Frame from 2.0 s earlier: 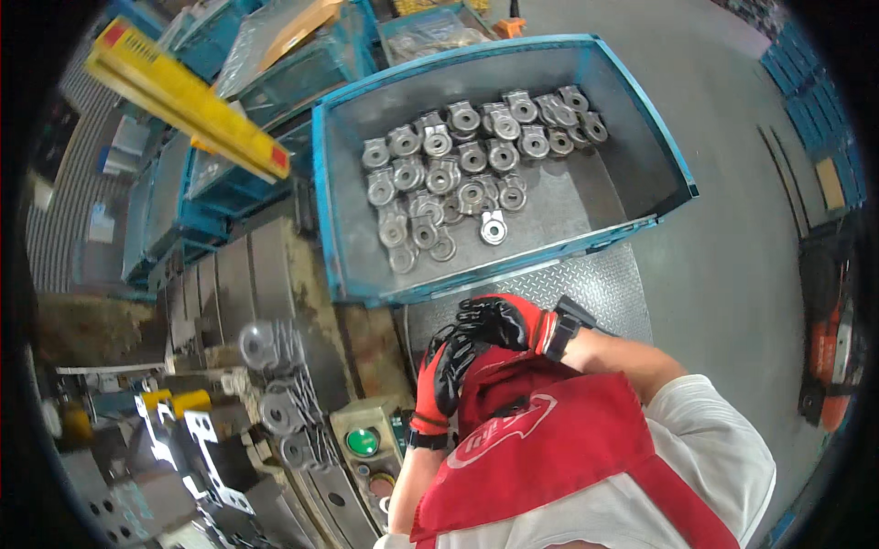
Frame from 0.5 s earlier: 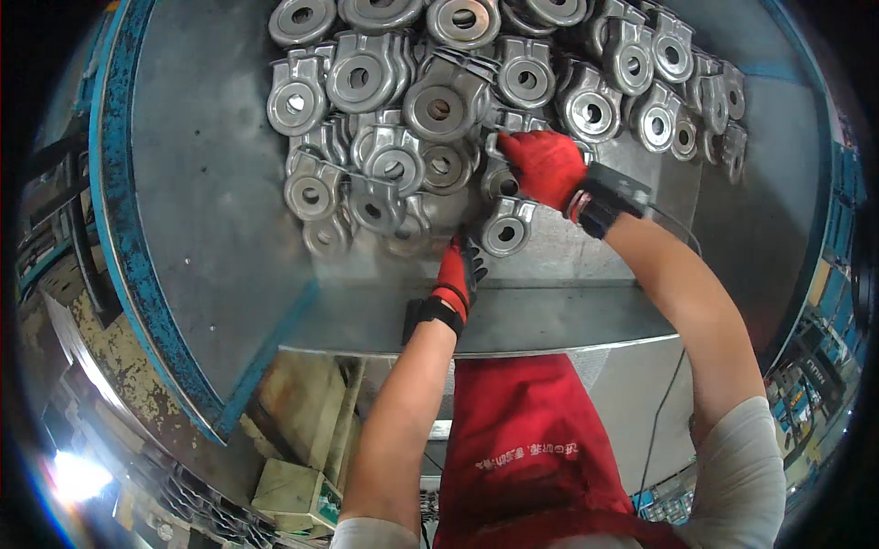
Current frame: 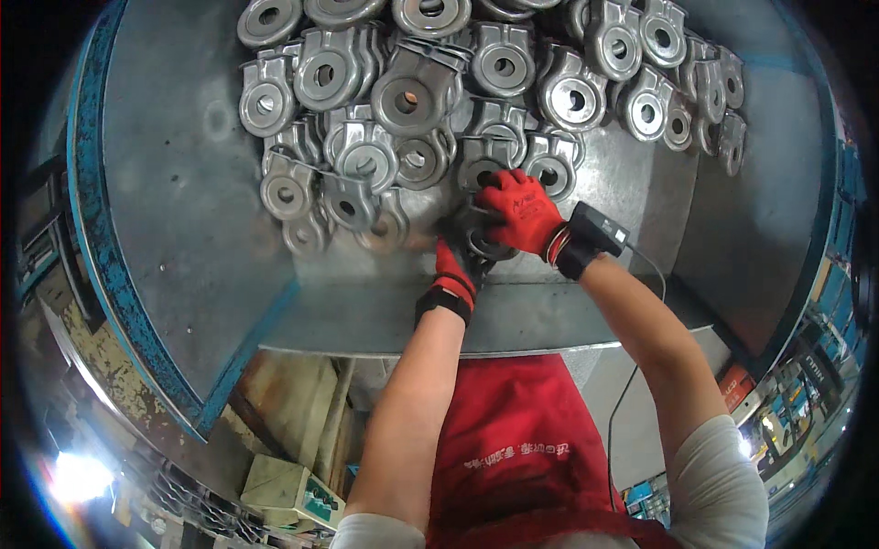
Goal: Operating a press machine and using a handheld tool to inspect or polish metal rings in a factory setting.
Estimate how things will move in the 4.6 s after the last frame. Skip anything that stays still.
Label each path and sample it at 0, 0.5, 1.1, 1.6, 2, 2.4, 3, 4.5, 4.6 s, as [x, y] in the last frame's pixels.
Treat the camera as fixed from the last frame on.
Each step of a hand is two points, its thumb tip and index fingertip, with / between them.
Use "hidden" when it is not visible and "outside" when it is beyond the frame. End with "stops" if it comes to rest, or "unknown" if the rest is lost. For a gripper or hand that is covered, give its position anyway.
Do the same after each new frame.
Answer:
stamped metal ring bracket: hidden hidden hidden hidden hidden [555, 147] [557, 151] [485, 246] [480, 244]
stamped metal ring bracket: [549, 173] [549, 173] [549, 173] [549, 173] [540, 183] [556, 232] [492, 243] hidden hidden
stamped metal ring bracket: [485, 170] [485, 170] [493, 199] [494, 260] [498, 255] [483, 243] hidden hidden hidden
stamped metal ring bracket: [488, 242] [490, 242] [484, 235] [480, 229] [480, 231] [475, 216] [480, 213] stops
stamped metal ring bracket: [486, 224] [485, 225] [487, 233] [489, 239] [492, 241] [482, 227] hidden hidden hidden
left hand: [447, 214]/[476, 213] [465, 211]/[474, 203] [462, 186]/[479, 175] [482, 246]/[446, 231] [499, 256]/[452, 251] [470, 234]/[464, 230] [496, 237]/[445, 228] [466, 226]/[484, 227] [465, 221]/[487, 222]
right hand: [497, 235]/[487, 190] [497, 226]/[494, 191] [490, 186]/[482, 133] [521, 242]/[530, 204] [542, 172]/[547, 132] [579, 221]/[580, 204] [567, 179]/[564, 154] [572, 254]/[569, 234] [561, 253]/[558, 231]

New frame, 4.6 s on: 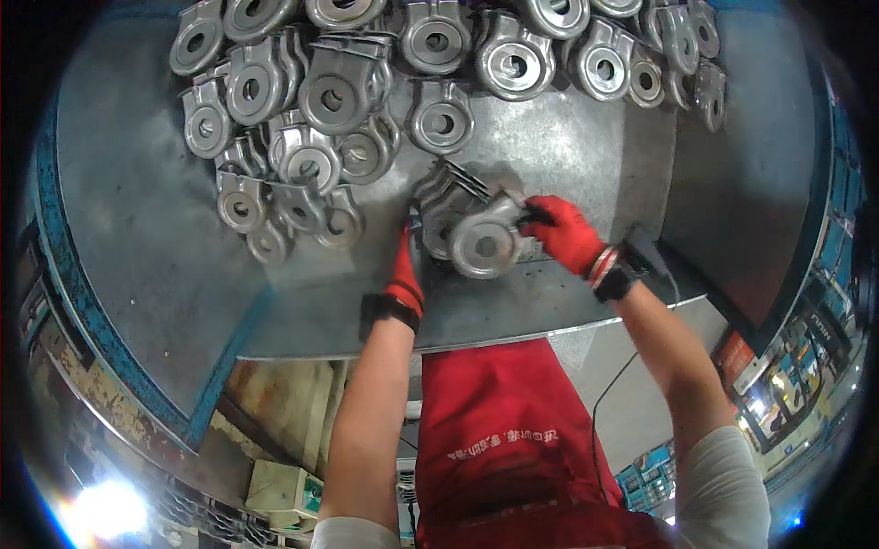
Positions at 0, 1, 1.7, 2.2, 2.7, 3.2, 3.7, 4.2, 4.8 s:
stamped metal ring bracket: [485, 243] [469, 255] [468, 486] outside [304, 543] [263, 510] [251, 489] [258, 505] outside
stamped metal ring bracket: [431, 195] [442, 210] hidden hidden hidden hidden hidden hidden hidden
left hand: [418, 209]/[446, 206] [425, 231]/[430, 219] [438, 505]/[399, 456] outside outside/[320, 541] [277, 516]/[271, 505] [261, 504]/[251, 489] [275, 534]/[262, 520] [296, 534]/[286, 518]
right hand: [526, 231]/[521, 207] [480, 233]/[475, 193] [480, 496]/[441, 473] outside outside/[301, 546] [280, 525]/[275, 524] [271, 532]/[254, 515] [282, 509]/[253, 514] outside

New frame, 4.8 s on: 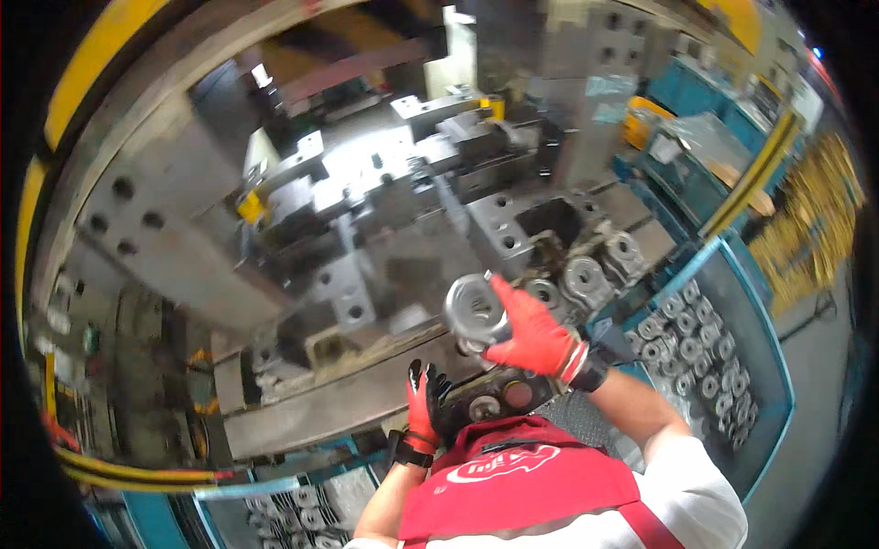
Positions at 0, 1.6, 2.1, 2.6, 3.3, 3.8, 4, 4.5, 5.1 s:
stamped metal ring bracket: [477, 309] [364, 163] [364, 163] [364, 163] [364, 163] [364, 163] [367, 158] [371, 192] [322, 423]
left hand: [423, 374]/[422, 362] [423, 478]/[400, 451] [415, 452]/[389, 455] [414, 451]/[392, 453] [405, 455]/[386, 453] [391, 186]/[338, 166] [398, 165]/[352, 153] [407, 218]/[344, 183] [352, 429]/[296, 421]
right hand: [488, 348]/[495, 276] [532, 335]/[541, 303] [556, 374]/[581, 342] [555, 373]/[580, 341] [550, 370]/[576, 342] [553, 376]/[578, 344] [562, 381]/[586, 357] [587, 309]/[609, 270] [597, 296]/[610, 251]

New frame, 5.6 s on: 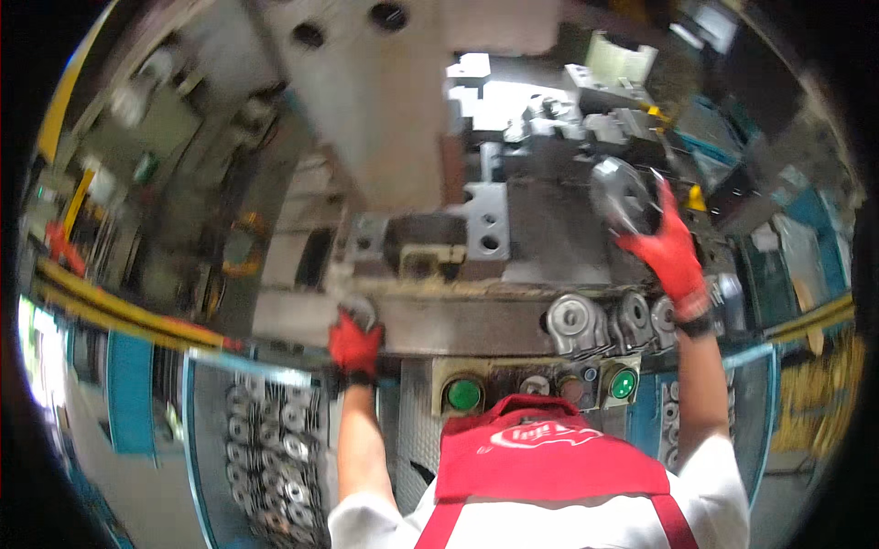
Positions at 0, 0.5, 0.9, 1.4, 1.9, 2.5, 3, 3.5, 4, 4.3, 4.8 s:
stamped metal ring bracket: [622, 198] [598, 156] [581, 130] [562, 106] [562, 106] [562, 106] [562, 106] [562, 106] [548, 83] [575, 189] [365, 332]
left hand: [380, 329]/[339, 307] [345, 370]/[309, 360] [348, 385]/[316, 383] [431, 408]/[421, 386] [445, 395]/[414, 380] [440, 395]/[413, 380] [457, 395]/[430, 376] [573, 130]/[523, 92] [559, 113]/[525, 82] [582, 247]/[542, 162] [394, 361]/[337, 331]
right hand: [629, 238]/[659, 176] [538, 114]/[562, 94] [518, 127]/[536, 115] [646, 353]/[663, 339] [603, 393]/[632, 380] [603, 391]/[631, 379] [603, 391]/[631, 378] [607, 398]/[628, 387] [642, 398]/[650, 389] [570, 346]/[608, 305] [575, 348]/[590, 290]

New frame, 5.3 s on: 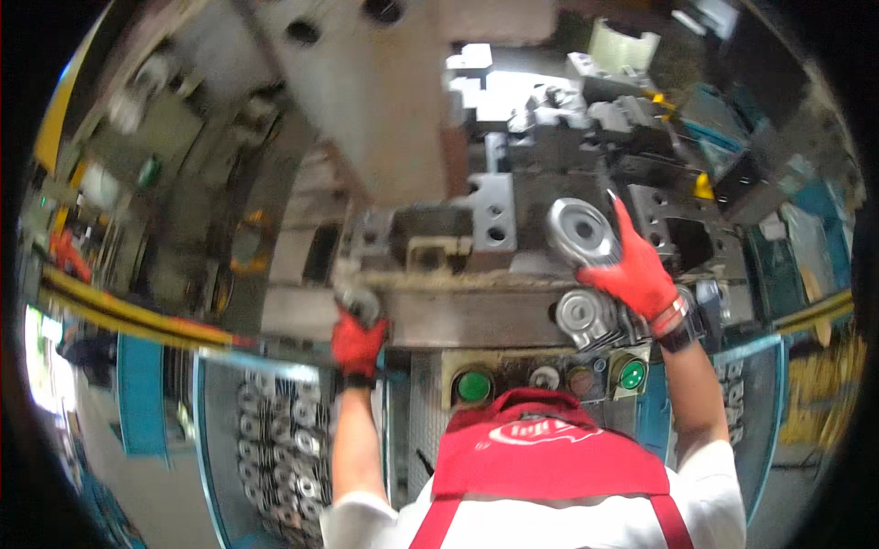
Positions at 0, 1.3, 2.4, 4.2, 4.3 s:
stamped metal ring bracket: [582, 232] [567, 90] hidden [570, 86] [577, 104]
left hand: [384, 322]/[334, 300] [416, 389]/[396, 376] [460, 387]/[425, 371] [582, 124]/[536, 72] [588, 146]/[542, 87]
right hand: [589, 273]/[618, 197] [596, 299]/[622, 248] [613, 381]/[647, 366] [638, 357]/[653, 338] [630, 352]/[649, 330]

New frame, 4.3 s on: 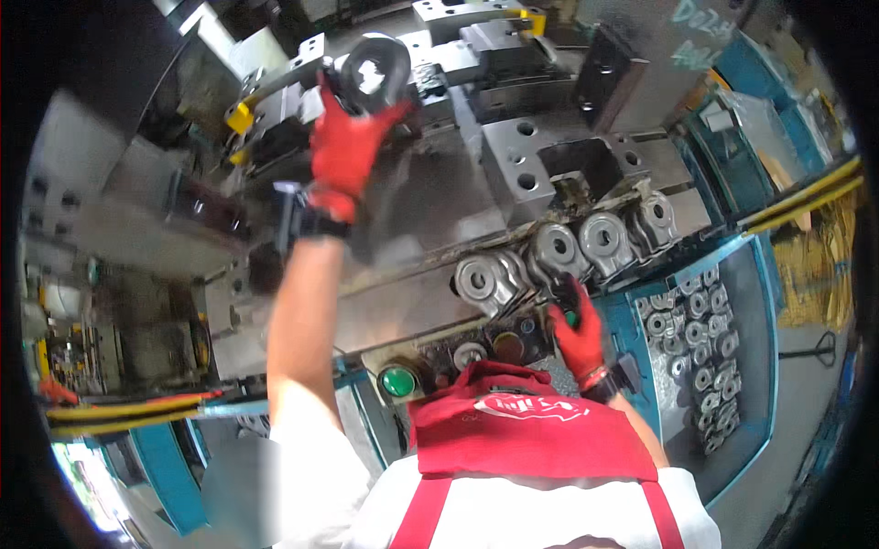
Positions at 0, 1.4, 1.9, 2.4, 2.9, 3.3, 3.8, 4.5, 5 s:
stamped metal ring bracket: [372, 74] [275, 341] stops
stamped metal ring bracket: [478, 280] [421, 191] [403, 53] [388, 56] [381, 62] stops
left hand: [403, 114]/[334, 73] [269, 363]/[234, 369] [294, 392]/[272, 398] [313, 394]/[292, 400] [338, 417]/[320, 418] [406, 382]/[378, 372] [419, 355]/[388, 358] [415, 350]/[384, 355] [394, 374]/[368, 364]
right hand: [553, 313]/[573, 282] [439, 246]/[457, 145] [383, 76]/[406, 36] [376, 83]/[397, 68] [351, 124]/[384, 69] [583, 303]/[604, 276] [499, 278]/[505, 252] [470, 276]/[475, 248] [575, 323]/[583, 302]

